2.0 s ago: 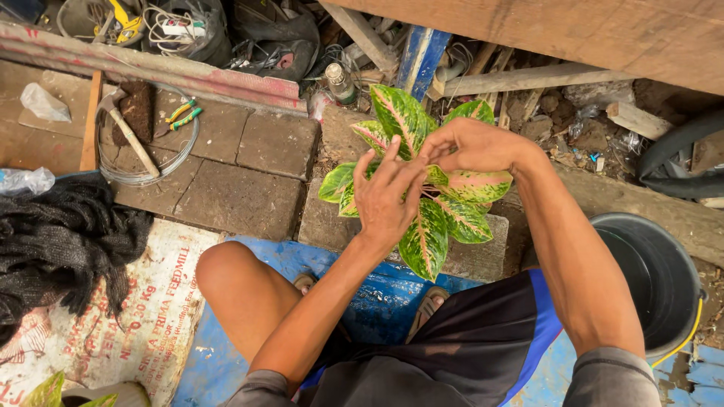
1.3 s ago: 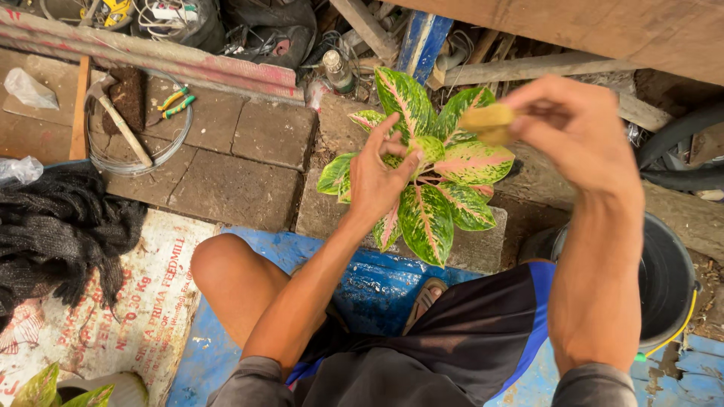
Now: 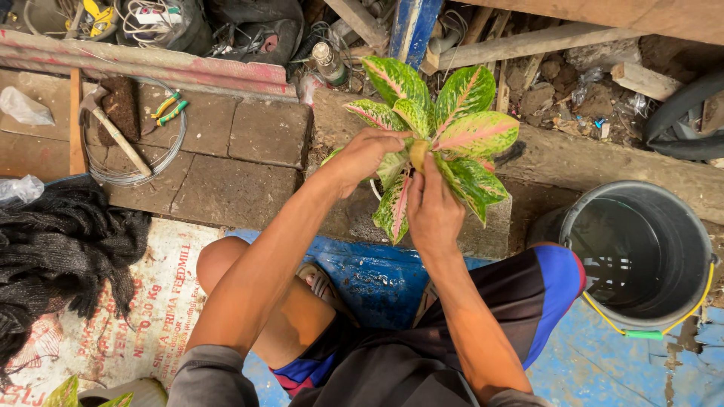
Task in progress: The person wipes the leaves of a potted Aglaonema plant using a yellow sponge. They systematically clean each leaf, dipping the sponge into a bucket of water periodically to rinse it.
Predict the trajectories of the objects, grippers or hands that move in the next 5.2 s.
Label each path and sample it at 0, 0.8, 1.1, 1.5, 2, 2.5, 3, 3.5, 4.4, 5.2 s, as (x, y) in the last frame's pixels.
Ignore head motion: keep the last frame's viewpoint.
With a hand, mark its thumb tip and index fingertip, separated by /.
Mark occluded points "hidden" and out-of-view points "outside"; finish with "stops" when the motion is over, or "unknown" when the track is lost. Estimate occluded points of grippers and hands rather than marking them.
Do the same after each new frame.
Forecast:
yellow sponge: (419, 154) (384, 175) (395, 198) (581, 162) (407, 189) (380, 199) (550, 165) (496, 195) (453, 225) (486, 216)
left hand: (398, 146)/(412, 138) (390, 149)/(405, 138) (384, 149)/(398, 137) (365, 189)/(373, 162) (377, 177)/(386, 167) (381, 172)/(395, 156) (375, 173)/(390, 154) (307, 193)/(314, 190) (366, 145)/(386, 150) (342, 178)/(323, 170)
right hand: (417, 174)/(428, 154) (392, 192)/(392, 172) (413, 197)/(410, 183) (597, 158)/(595, 139) (416, 209)/(417, 185) (392, 219)/(385, 202) (577, 166)/(574, 158) (485, 190)/(477, 171) (442, 210)/(433, 181) (486, 211)/(486, 203)

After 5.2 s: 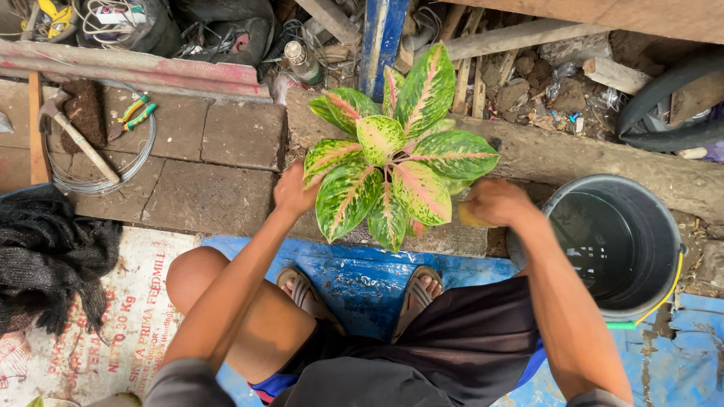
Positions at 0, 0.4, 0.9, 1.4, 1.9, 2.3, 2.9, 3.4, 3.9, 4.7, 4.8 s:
yellow sponge: (471, 214) (456, 263) (413, 177) (389, 192) (383, 191) (378, 191) (371, 200) (366, 252) (364, 250) (423, 191) (420, 193)
left hand: (327, 177)/(308, 170) (359, 209)/(374, 224) (401, 209)/(395, 190) (384, 220)/(384, 191) (380, 221)/(379, 185) (349, 192)/(379, 175) (337, 184)/(379, 174) (375, 197)/(383, 184) (370, 191)/(383, 181) (402, 216)/(387, 169) (399, 219)/(379, 166)
right hand: (471, 208)/(471, 201) (459, 254)/(447, 249) (426, 173)/(418, 162) (416, 207)/(392, 189) (403, 198)/(372, 187) (405, 217)/(379, 198) (393, 222)/(371, 206) (384, 259)/(375, 249) (381, 254)/(374, 244) (436, 197)/(433, 173) (434, 199)/(430, 171)

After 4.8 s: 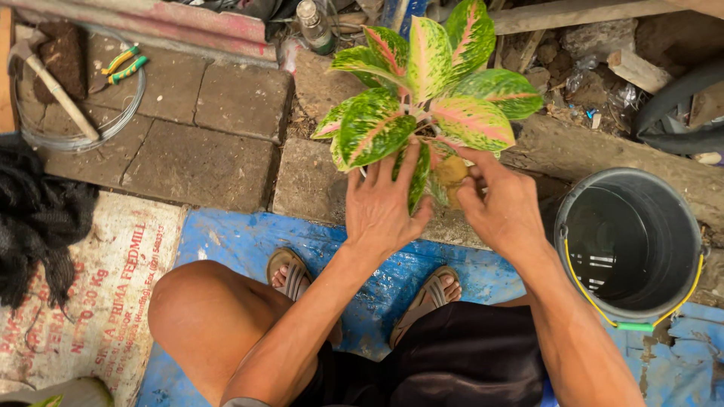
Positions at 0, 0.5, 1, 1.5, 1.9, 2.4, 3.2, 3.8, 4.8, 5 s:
yellow sponge: (451, 174) (426, 149) (413, 159) (400, 169) (387, 178) (379, 183) (378, 212) (397, 221) (641, 147) (575, 184)
left hand: (424, 201)/(410, 139) (391, 167)/(404, 156) (380, 171)/(388, 157) (376, 172)/(390, 151) (364, 156)/(384, 141) (371, 160)/(392, 155) (372, 165)/(392, 162) (373, 166)/(384, 148) (428, 136)/(440, 142) (445, 164)/(435, 143)
right hand: (466, 181)/(464, 149) (436, 159)/(439, 130) (413, 168)/(398, 150) (418, 166)/(402, 147) (412, 191)/(400, 171) (396, 190)/(387, 176) (398, 216)/(391, 201) (422, 226)/(411, 214) (670, 151)/(673, 132) (600, 176)/(587, 161)

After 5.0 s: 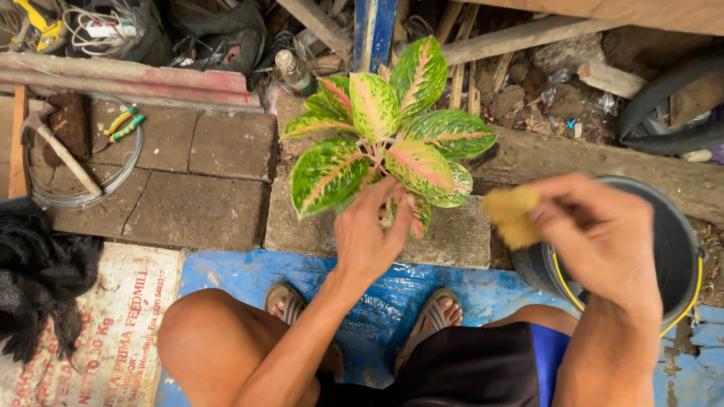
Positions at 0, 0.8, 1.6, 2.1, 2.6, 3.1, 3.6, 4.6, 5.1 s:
yellow sponge: (512, 215) (406, 253) (346, 249) (411, 241) (412, 235) (418, 244) (426, 231) (415, 224) (377, 211)
left hand: (405, 204)/(395, 184) (373, 231)/(367, 194) (344, 205)/(359, 203) (360, 236)/(370, 197) (380, 225)/(388, 202) (387, 227)/(392, 201) (388, 230)/(390, 209) (366, 203)/(389, 196) (366, 205)/(374, 199)
right hand: (532, 205)/(520, 193) (420, 255)/(415, 242) (362, 252)/(355, 241) (422, 243)/(416, 234) (429, 241)/(414, 211) (435, 249)/(429, 234) (435, 224)/(426, 216) (426, 215)/(418, 213) (402, 212)/(396, 202)

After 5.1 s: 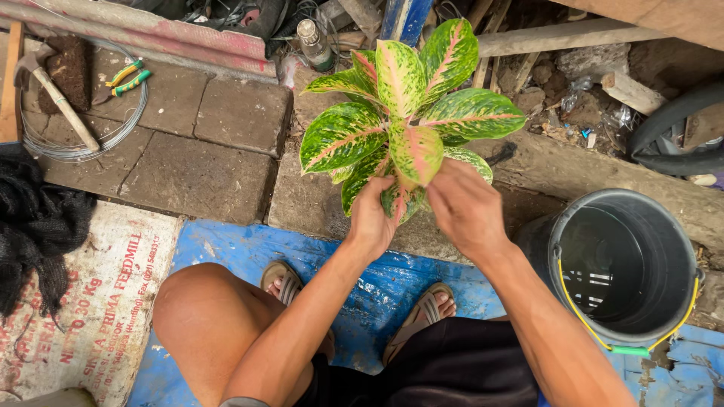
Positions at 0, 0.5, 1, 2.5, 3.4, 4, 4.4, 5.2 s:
yellow sponge: (405, 181) (400, 181) (395, 182) hidden (392, 188) (417, 251) (424, 236) (415, 181)
left hand: (386, 178)/(394, 174) (384, 179)/(392, 172) (369, 163)/(399, 160) (406, 181)/(400, 167) (378, 175)/(392, 166) (387, 179)/(396, 155) (390, 176)/(397, 157) (397, 213)/(392, 187)
right hand: (430, 186)/(427, 174) (417, 170)/(411, 145) (419, 202)/(401, 187) (436, 169)/(430, 152) (406, 189)/(397, 173) (435, 252)/(425, 248) (436, 241)/(437, 235) (426, 184)/(432, 175)

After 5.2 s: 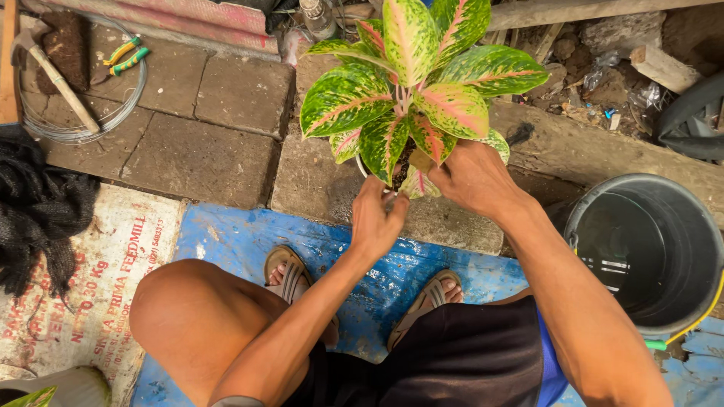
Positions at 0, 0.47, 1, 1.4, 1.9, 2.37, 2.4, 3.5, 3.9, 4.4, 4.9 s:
yellow sponge: (420, 161) (416, 165) hidden hidden hidden hidden hidden hidden (378, 209) (386, 220) (428, 240)
left hand: (400, 194)/(395, 167) (411, 181)/(402, 170) (383, 169)/(405, 166) (385, 173)/(409, 168) (369, 160)/(408, 153) (358, 153)/(403, 144) (358, 154)/(401, 145) (355, 147)/(400, 140) (355, 151)/(397, 141) (374, 160)/(397, 148) (390, 167)/(392, 155)
right hand: (431, 164)/(438, 154) (423, 165)/(421, 128) (423, 174)/(436, 112) (433, 156)/(429, 117) (422, 158)/(417, 131) (423, 170)/(417, 153) (423, 162)/(416, 143) (405, 193)/(411, 191) (394, 209)/(383, 198) (404, 227)/(389, 212) (437, 242)/(430, 239)

